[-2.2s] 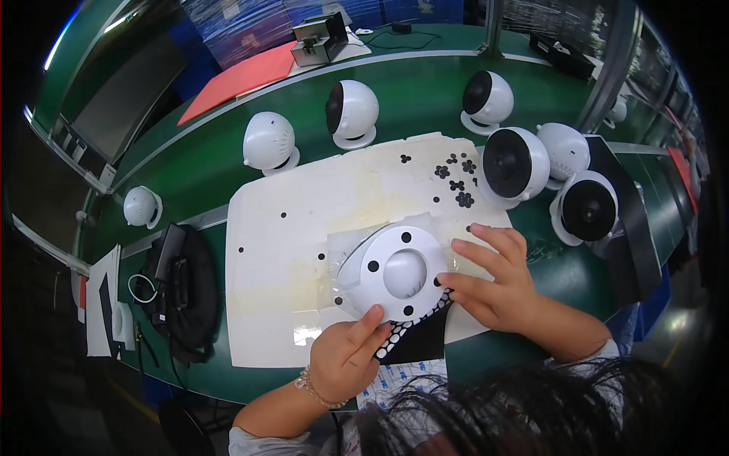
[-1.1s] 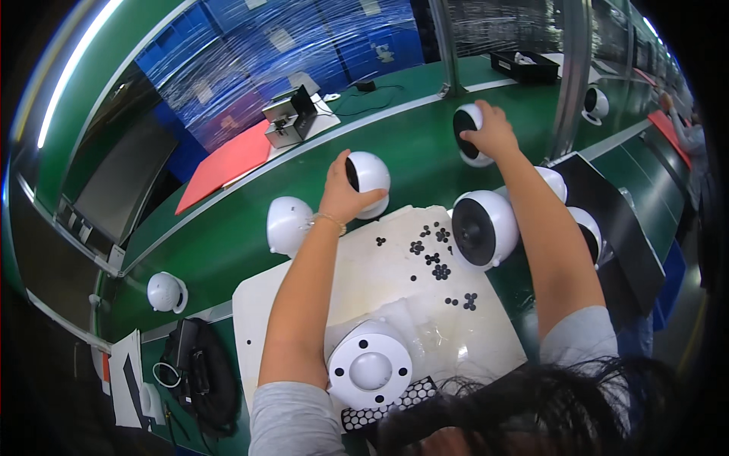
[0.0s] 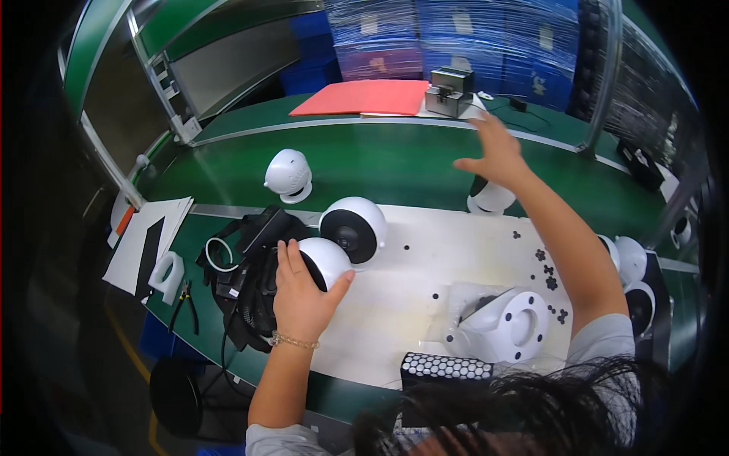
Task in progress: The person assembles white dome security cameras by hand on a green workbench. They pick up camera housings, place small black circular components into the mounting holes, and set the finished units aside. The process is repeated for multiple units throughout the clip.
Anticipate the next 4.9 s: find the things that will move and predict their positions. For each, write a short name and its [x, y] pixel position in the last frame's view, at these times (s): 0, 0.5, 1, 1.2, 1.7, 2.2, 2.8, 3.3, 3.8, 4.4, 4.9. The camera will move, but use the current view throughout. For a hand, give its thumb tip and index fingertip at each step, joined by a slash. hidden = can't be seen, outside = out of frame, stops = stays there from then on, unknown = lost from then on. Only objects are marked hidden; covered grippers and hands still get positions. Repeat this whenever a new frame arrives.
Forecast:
white dome camera: [502, 325] [502, 325] [502, 325] [502, 325] [502, 325] [502, 325] [500, 173] [531, 178] stops
white dome camera: [491, 192] [459, 171] [404, 212] [407, 211] [366, 202] [363, 212] stops
white dome camera: [322, 267] [323, 274] [323, 274] [323, 274] [328, 292] [319, 313] stops
white dome camera: [352, 229] [352, 229] [352, 229] [352, 229] [332, 235] [324, 249] stops
white dome camera: [288, 174] [288, 174] [288, 174] [288, 174] [288, 174] [288, 174] [288, 174] [288, 174] [471, 187] [533, 328] [514, 324]
black sheet of adhesive pads: [447, 370] [447, 370] [448, 373] [442, 369] [442, 369] [442, 369] [452, 365] [457, 363] [458, 373] [510, 395] [490, 377]
left hand: [346, 276]/[290, 240] [413, 390]/[417, 327] [420, 391]/[425, 358] [406, 368]/[404, 328] [337, 291]/[317, 236] [352, 333]/[333, 275] [425, 369]/[429, 347] [432, 380]/[437, 353] [430, 390]/[448, 363] [477, 401]/[495, 381] [460, 373]/[456, 365]
right hand: [462, 164]/[475, 121] [466, 177]/[471, 141] [410, 205]/[409, 175] [412, 213]/[414, 180] [375, 204]/[378, 174] [530, 299]/[514, 254] [492, 205]/[496, 199] [433, 221]/[441, 208] [482, 177]/[483, 173] [533, 317]/[525, 309] [544, 344]/[560, 304]

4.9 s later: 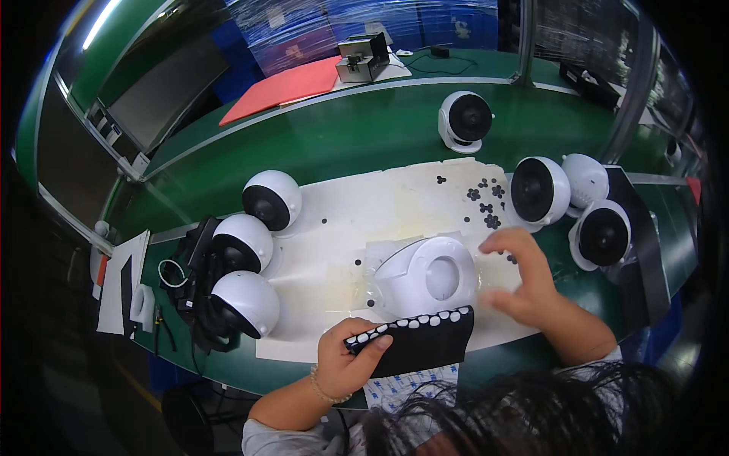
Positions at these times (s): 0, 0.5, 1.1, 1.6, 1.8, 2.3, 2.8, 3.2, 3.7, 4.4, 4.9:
black sheet of adhesive pads: [416, 340] [420, 340] [414, 337] [415, 338] [436, 338] [433, 341] [431, 342] [430, 341] [430, 340] [428, 342] [437, 332]
left hand: [386, 339]/[379, 331] [394, 341]/[382, 341] [389, 339]/[377, 336] [394, 346]/[388, 340] [402, 350]/[407, 333] [397, 361]/[406, 342] [397, 358]/[405, 340] [406, 358]/[408, 339] [402, 353]/[407, 338] [407, 347]/[410, 338] [414, 347]/[412, 337]
right hand: [473, 293]/[480, 243] [454, 325]/[450, 299] [476, 318]/[466, 314] [450, 362]/[426, 370] [466, 269]/[467, 230] [463, 255]/[463, 190] [463, 253]/[462, 210] [430, 271]/[428, 220] [444, 285]/[432, 269] [447, 320]/[445, 311] [455, 345]/[453, 340]

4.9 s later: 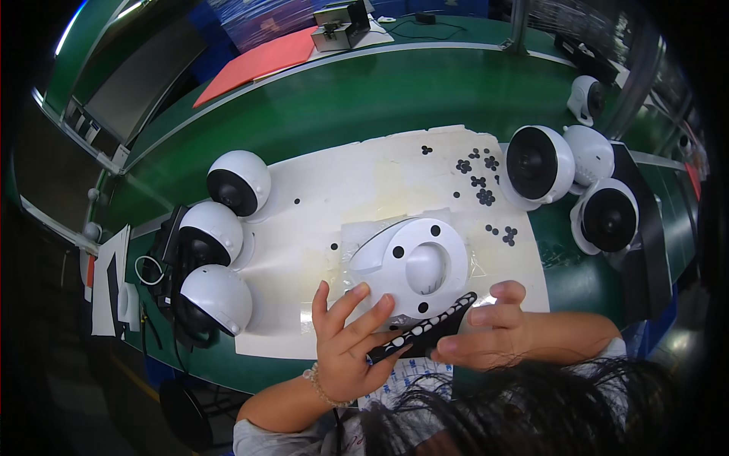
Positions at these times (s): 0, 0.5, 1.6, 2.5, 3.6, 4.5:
white dome camera: [409, 264] [421, 259] [583, 101] stops
white dome camera: [539, 164] [539, 164] [539, 164] [411, 267] [400, 264] [407, 272]
black sheet of adhesive pads: [424, 332] [422, 335] [421, 338] [431, 338] [390, 351] [424, 338]
left hand: [399, 343]/[397, 334] [396, 345]/[395, 334] [391, 360]/[397, 339] [401, 355]/[399, 336] [394, 354]/[397, 338] [391, 355]/[388, 342]
right hand: [445, 345]/[442, 341] [465, 292]/[464, 281] [431, 157]/[435, 137] [422, 239]/[412, 222] [401, 367]/[379, 360] [442, 246]/[451, 175]

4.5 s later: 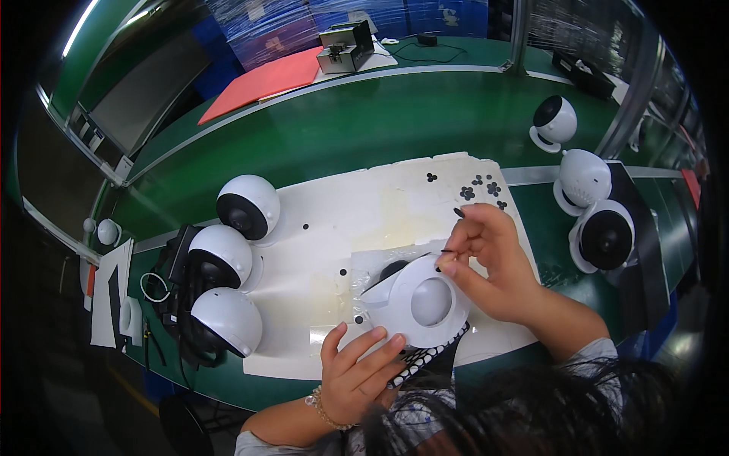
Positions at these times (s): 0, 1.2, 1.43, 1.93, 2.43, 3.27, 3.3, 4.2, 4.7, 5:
white dome camera: [417, 299] [404, 302] [406, 300] [405, 300] [413, 301] [420, 300] [421, 300] [442, 234] [487, 116] [487, 116]
black sheet of adhesive pads: [431, 358] [428, 361] [426, 361] [425, 361] [429, 361] [437, 354] [437, 354] [441, 370] [454, 366] [449, 368]
left hand: [400, 375]/[396, 363] [396, 372]/[401, 361] [400, 368]/[399, 359] [407, 367]/[398, 362] [410, 368]/[395, 362] [412, 369]/[389, 365] [411, 368]/[389, 365] [412, 390]/[407, 379] [410, 396]/[431, 372] [403, 398]/[428, 378]
right hand: [448, 273]/[458, 209] [445, 324]/[438, 307] [440, 332]/[438, 328] [441, 333]/[439, 329] [443, 358]/[445, 334] [466, 310]/[465, 302] [467, 307]/[465, 300] [487, 202]/[476, 204] [464, 180]/[473, 158] [533, 198]/[556, 185]

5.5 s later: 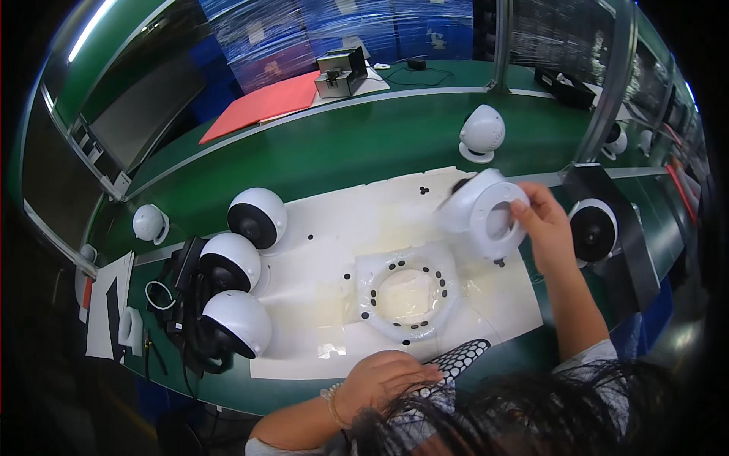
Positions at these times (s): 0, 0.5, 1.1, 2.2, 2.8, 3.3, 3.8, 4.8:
white dome camera: [483, 213] [418, 286] [418, 286] [418, 286] [418, 290] [416, 285] stops
black sheet of adhesive pads: [453, 364] [420, 350] [418, 348] [412, 345] [416, 354] stops
left hand: [418, 393]/[440, 369] [399, 362]/[401, 343] [389, 362]/[398, 345] [395, 360]/[399, 338] [392, 376]/[405, 346] [390, 373]/[405, 346] [397, 379]/[410, 345] [403, 361]/[406, 344]
right hand: [512, 206]/[509, 193] [468, 322]/[472, 272] [465, 337]/[459, 317] [443, 378]/[431, 372] [450, 262]/[452, 190] [448, 269]/[447, 222] [423, 280]/[405, 241] [440, 323]/[439, 318]

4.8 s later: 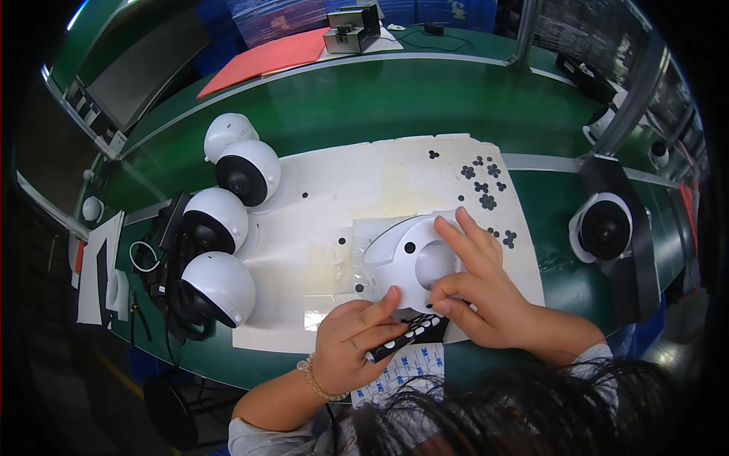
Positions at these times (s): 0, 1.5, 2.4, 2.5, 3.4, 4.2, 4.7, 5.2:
white dome camera: [412, 262] [428, 260] [460, 138] [483, 101] [552, 106] stops
white dome camera: [230, 136] [230, 136] [230, 136] [230, 136] [406, 130] [419, 260] stops
black sheet of adhesive pads: [412, 335] [427, 326] [431, 330] [431, 331] [437, 328] [402, 344] [422, 327] [425, 334]
left hand: [394, 344]/[399, 327] [401, 337]/[395, 326] [406, 349]/[407, 329] [406, 352]/[409, 329] [407, 353]/[413, 329] [401, 347]/[405, 330] [393, 343]/[395, 328] [403, 341]/[403, 323]
right hand: [440, 307]/[440, 301] [469, 288]/[466, 280] [497, 147]/[484, 145] [482, 130]/[482, 126] [444, 113]/[440, 114] [433, 359]/[426, 351] [426, 370]/[410, 374] [459, 288]/[461, 259]

